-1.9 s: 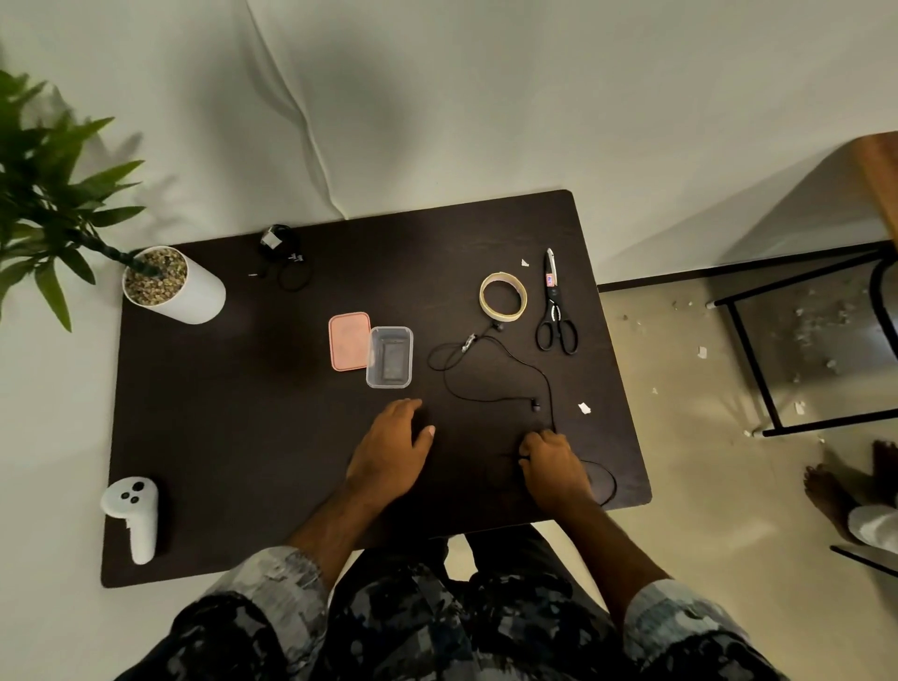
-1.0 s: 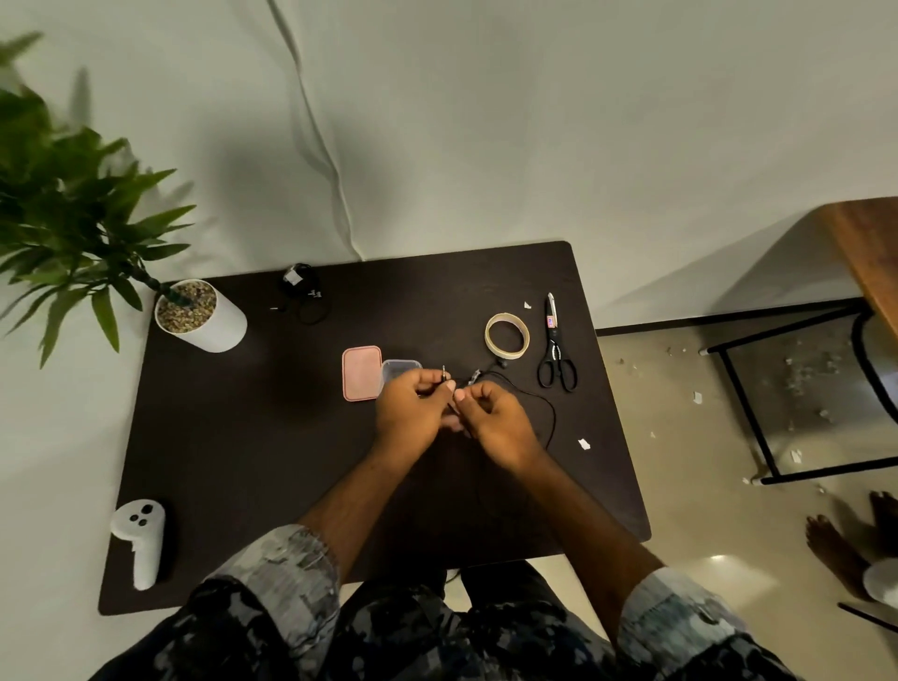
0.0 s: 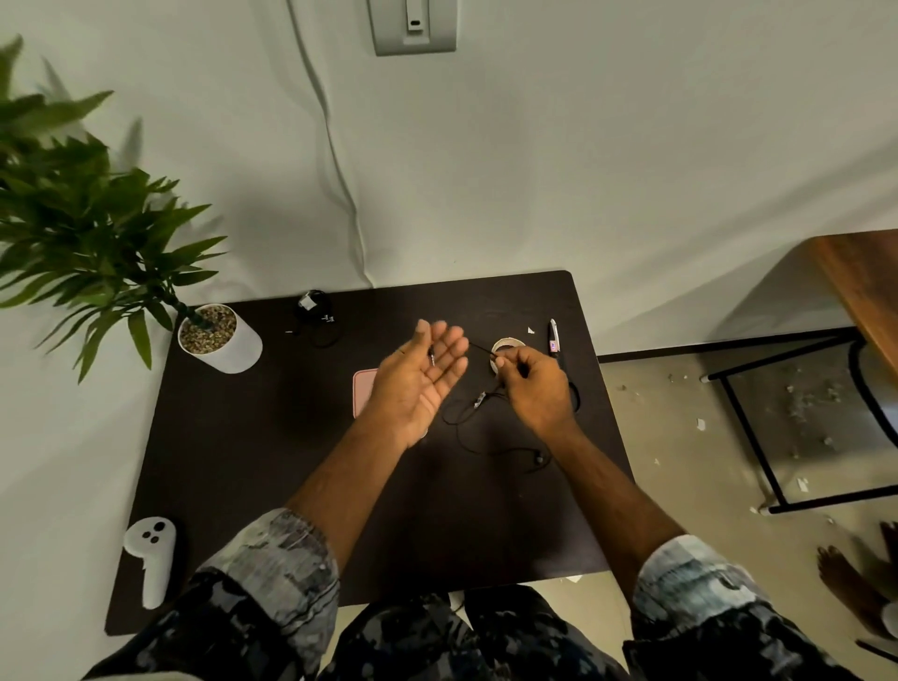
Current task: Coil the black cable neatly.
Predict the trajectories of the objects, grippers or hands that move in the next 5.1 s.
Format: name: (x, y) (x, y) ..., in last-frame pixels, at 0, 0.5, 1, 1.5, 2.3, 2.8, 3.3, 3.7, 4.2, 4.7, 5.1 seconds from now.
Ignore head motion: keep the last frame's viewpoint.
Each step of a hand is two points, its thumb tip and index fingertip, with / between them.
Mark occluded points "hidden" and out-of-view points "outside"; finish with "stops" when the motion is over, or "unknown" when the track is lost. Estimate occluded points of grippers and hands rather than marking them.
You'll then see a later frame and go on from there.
black earphone cable: (480, 402) (463, 423) (462, 419) (476, 408) (473, 415) (436, 360) (452, 373) (431, 344) (458, 370) (453, 374) (431, 362)
left hand: (427, 327)/(448, 330) (447, 337)/(456, 332) (425, 336)/(443, 337) (453, 353)/(478, 370) (442, 344)/(460, 363) (418, 308)/(441, 308) (447, 348)/(472, 368) (413, 313)/(441, 312) (454, 355)/(466, 362) (451, 337)/(481, 350) (428, 330)/(442, 324)
right hand: (499, 360)/(495, 363) (459, 376)/(449, 371) (454, 375)/(445, 372) (479, 336)/(487, 333) (457, 343)/(465, 344) (451, 387)/(460, 411) (476, 315)/(489, 331) (444, 390)/(449, 415) (459, 365)/(477, 372) (477, 333)/(487, 357) (444, 403)/(455, 423)

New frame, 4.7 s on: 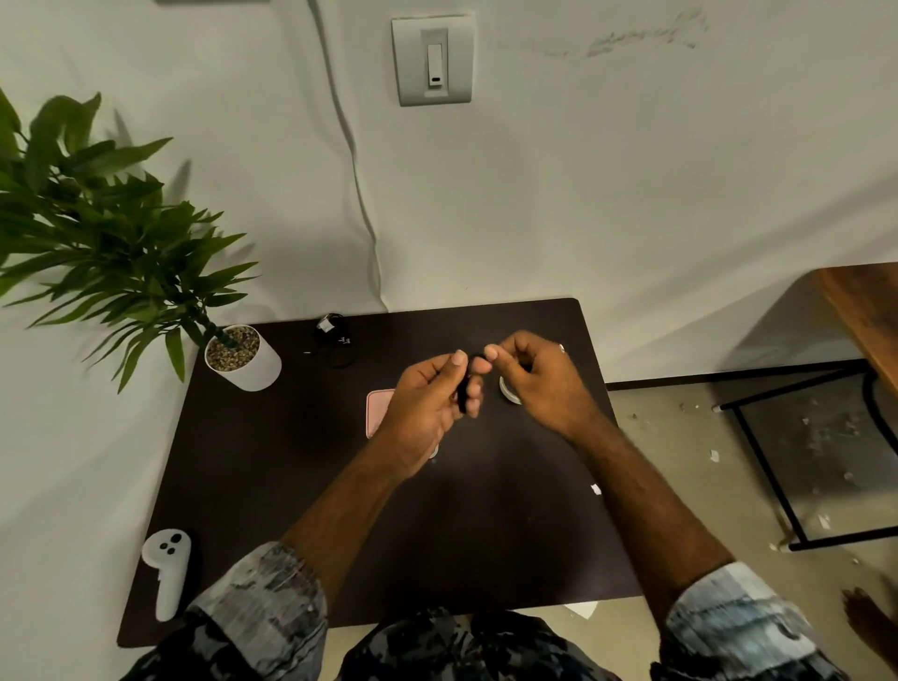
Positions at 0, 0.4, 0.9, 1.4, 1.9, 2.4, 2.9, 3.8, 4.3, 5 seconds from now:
black earphone cable: (464, 390) (444, 379) (469, 395) (454, 361) (462, 362) (466, 363) (484, 383) (484, 411) (492, 413) (505, 385)
left hand: (463, 355)/(491, 368) (442, 348)/(455, 344) (468, 371)/(490, 391) (438, 335)/(459, 331) (450, 346)/(467, 338) (452, 359)/(472, 350) (470, 373)/(496, 375) (477, 400)/(488, 417) (484, 399)/(494, 400) (504, 400)/(506, 365)
right hand: (487, 352)/(496, 375) (456, 418)/(466, 437) (492, 346)/(508, 364) (466, 390)/(466, 405) (461, 370)/(472, 349) (460, 371)/(465, 366) (477, 374)/(475, 392) (485, 405)/(481, 417) (505, 412)/(502, 422) (505, 392)/(507, 402)

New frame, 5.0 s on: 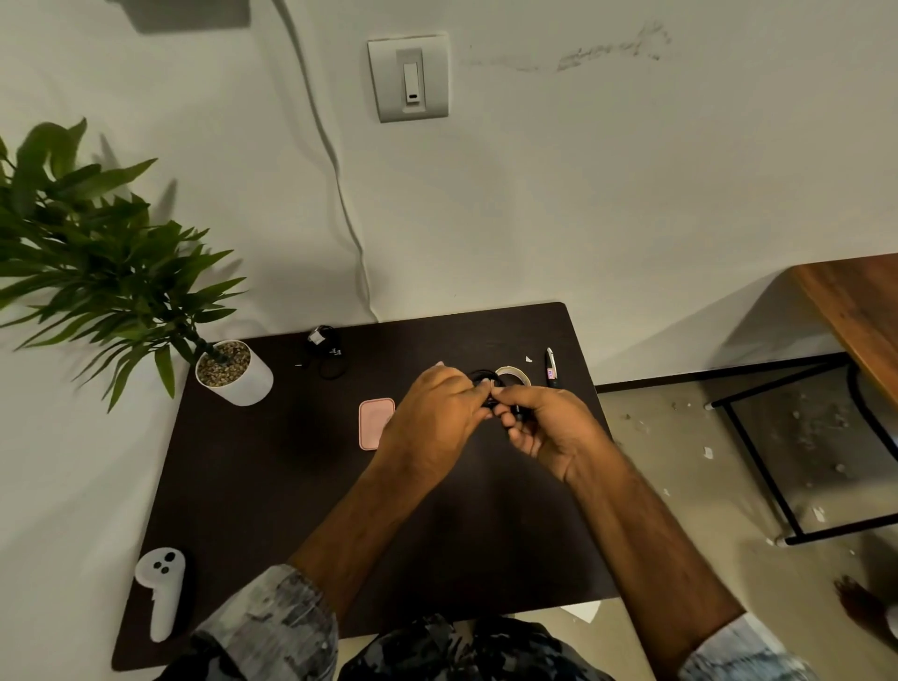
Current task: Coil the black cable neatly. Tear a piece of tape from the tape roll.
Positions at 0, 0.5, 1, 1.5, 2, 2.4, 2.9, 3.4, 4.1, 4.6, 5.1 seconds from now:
black earphone cable: (491, 389) (488, 389) (476, 396) (472, 397) (466, 403) (466, 409) (475, 419) (486, 413) (452, 390) (451, 405) (437, 408)
masking tape roll: (512, 376) (512, 376) (512, 376) (512, 376) (512, 376) (512, 376) (512, 376) (512, 376) (512, 376) (501, 400) (499, 415)
left hand: (490, 404)/(492, 370) (477, 403)/(472, 384) (464, 377)/(468, 393) (467, 373)/(476, 389) (456, 365)/(469, 393) (460, 368)/(475, 398) (467, 383)/(482, 407) (484, 374)/(492, 404) (437, 364)/(448, 390) (437, 382)/(448, 409) (420, 391)/(435, 417)
right hand: (491, 396)/(493, 406) (486, 397)/(492, 404) (496, 357)/(495, 397) (471, 380)/(465, 340) (473, 381)/(471, 367) (476, 388)/(473, 375) (484, 402)/(485, 390) (493, 395)/(492, 385) (511, 412)/(514, 400) (505, 408)/(514, 425) (519, 416)/(518, 403)

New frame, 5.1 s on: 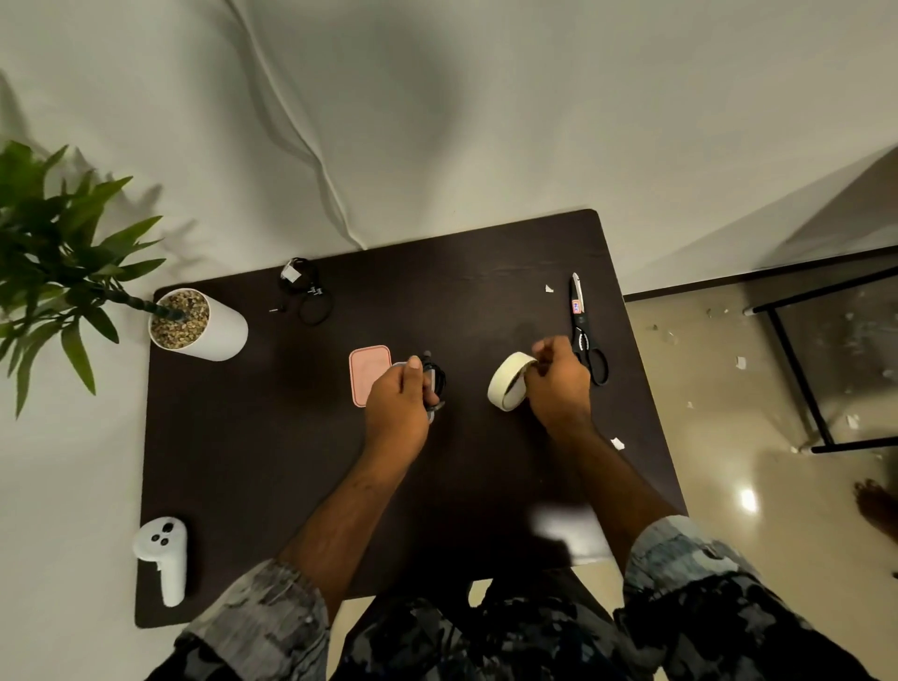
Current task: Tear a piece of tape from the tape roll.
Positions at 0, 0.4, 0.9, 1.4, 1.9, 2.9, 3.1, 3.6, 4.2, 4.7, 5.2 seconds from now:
black earphone cable: (434, 379) (436, 307) (546, 306) (647, 331) (613, 287) (511, 230) (539, 222) (635, 277) (612, 302) (531, 284) (499, 301)
masking tape roll: (512, 381) (493, 345) (585, 374) (675, 422) (707, 389) (602, 336) (623, 356) (674, 396) (652, 389) (573, 389) (530, 361)
cut piece of masking tape: hidden hidden hidden hidden hidden hidden hidden hidden hidden (645, 340) (571, 351)
left hand: (410, 358)/(431, 391) (419, 311)/(442, 333) (528, 313)/(545, 341) (620, 320)/(641, 361) (570, 271)/(611, 310) (466, 235)/(520, 264) (497, 229)/(546, 268) (601, 290)/(603, 304) (582, 307)/(582, 327) (492, 272)/(535, 314) (463, 275)/(499, 307)
right hand: (537, 369)/(536, 353) (518, 319)/(531, 314) (585, 362)/(596, 358) (675, 378)/(666, 356) (711, 363)/(732, 317) (655, 344)/(659, 281) (666, 346)/(671, 283) (700, 330)/(674, 290) (698, 304)/(681, 319) (667, 327)/(654, 338) (614, 331)/(578, 367)

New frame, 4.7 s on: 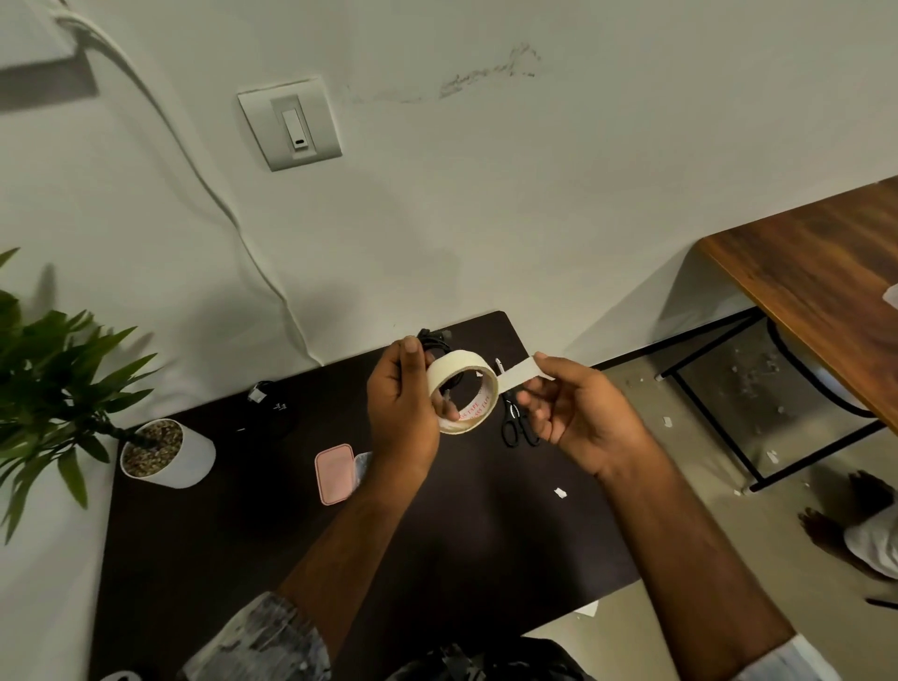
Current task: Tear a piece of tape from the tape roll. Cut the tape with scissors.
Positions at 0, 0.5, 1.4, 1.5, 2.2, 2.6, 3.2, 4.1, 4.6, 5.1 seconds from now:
black earphone cable: (435, 344) (424, 367) (409, 356) (403, 354) (364, 354) (368, 355) (365, 359) (358, 375) (414, 442) (424, 440)
masking tape roll: (462, 392) (461, 334) (451, 274) (448, 278) (405, 320) (410, 333) (398, 340) (383, 355) (417, 415) (422, 407)
black-handled scissors: (514, 417) (514, 417) (511, 399) (509, 404) (466, 440) (452, 435) (439, 423) (451, 448) (484, 455) (482, 461)
cut piece of masking tape: (519, 374) (488, 401) (470, 384) (466, 384) (422, 377) (428, 379) (420, 376) (433, 407) (472, 419) (470, 422)
left hand: (410, 341)/(441, 362) (397, 353)/(425, 371) (385, 351)/(410, 371) (383, 351)/(408, 370) (348, 351)/(368, 369) (352, 351)/(373, 367) (350, 354)/(370, 372) (339, 371)/(360, 390) (414, 437)/(418, 454) (430, 441)/(431, 451)
right hand: (529, 362)/(525, 371) (514, 382)/(494, 412) (512, 435)/(532, 422) (512, 441)/(533, 429) (471, 478)/(466, 498) (459, 474)/(453, 493) (445, 440)/(443, 479) (451, 483)/(476, 508) (480, 492)/(501, 505) (484, 498)/(497, 498)

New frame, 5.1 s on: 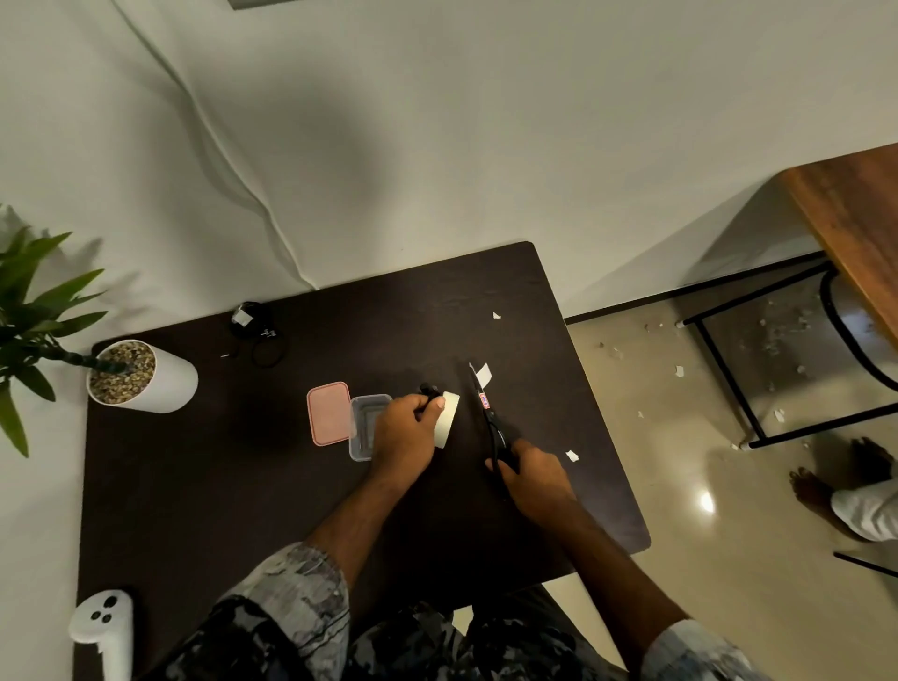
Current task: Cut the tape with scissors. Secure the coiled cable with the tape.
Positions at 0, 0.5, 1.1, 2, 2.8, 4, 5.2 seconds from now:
black earphone cable: (429, 395) (417, 394) (423, 388) (420, 384) (399, 378) (416, 400) (475, 419)
masking tape roll: (443, 420) (419, 419) (419, 419) (419, 419) (419, 419) (419, 419) hidden
black-handled scissors: (494, 424) (460, 423) (426, 406) (416, 425) (454, 430) (470, 399) (514, 431)
cut piece of masking tape: (483, 375) (446, 367) (430, 363) (467, 388) (509, 414) (495, 401) (487, 388)
left hand: (437, 397)/(436, 407) (414, 382)/(428, 395) (411, 377)/(430, 393) (417, 384)/(416, 393) (392, 378)/(402, 393) (405, 385)/(423, 391) (468, 380)/(477, 415)
right hand: (492, 461)/(505, 460) (459, 468)/(466, 462) (454, 427)/(445, 430) (477, 376)/(476, 371) (499, 394)/(502, 410) (508, 396)/(523, 376) (494, 388)/(487, 345)

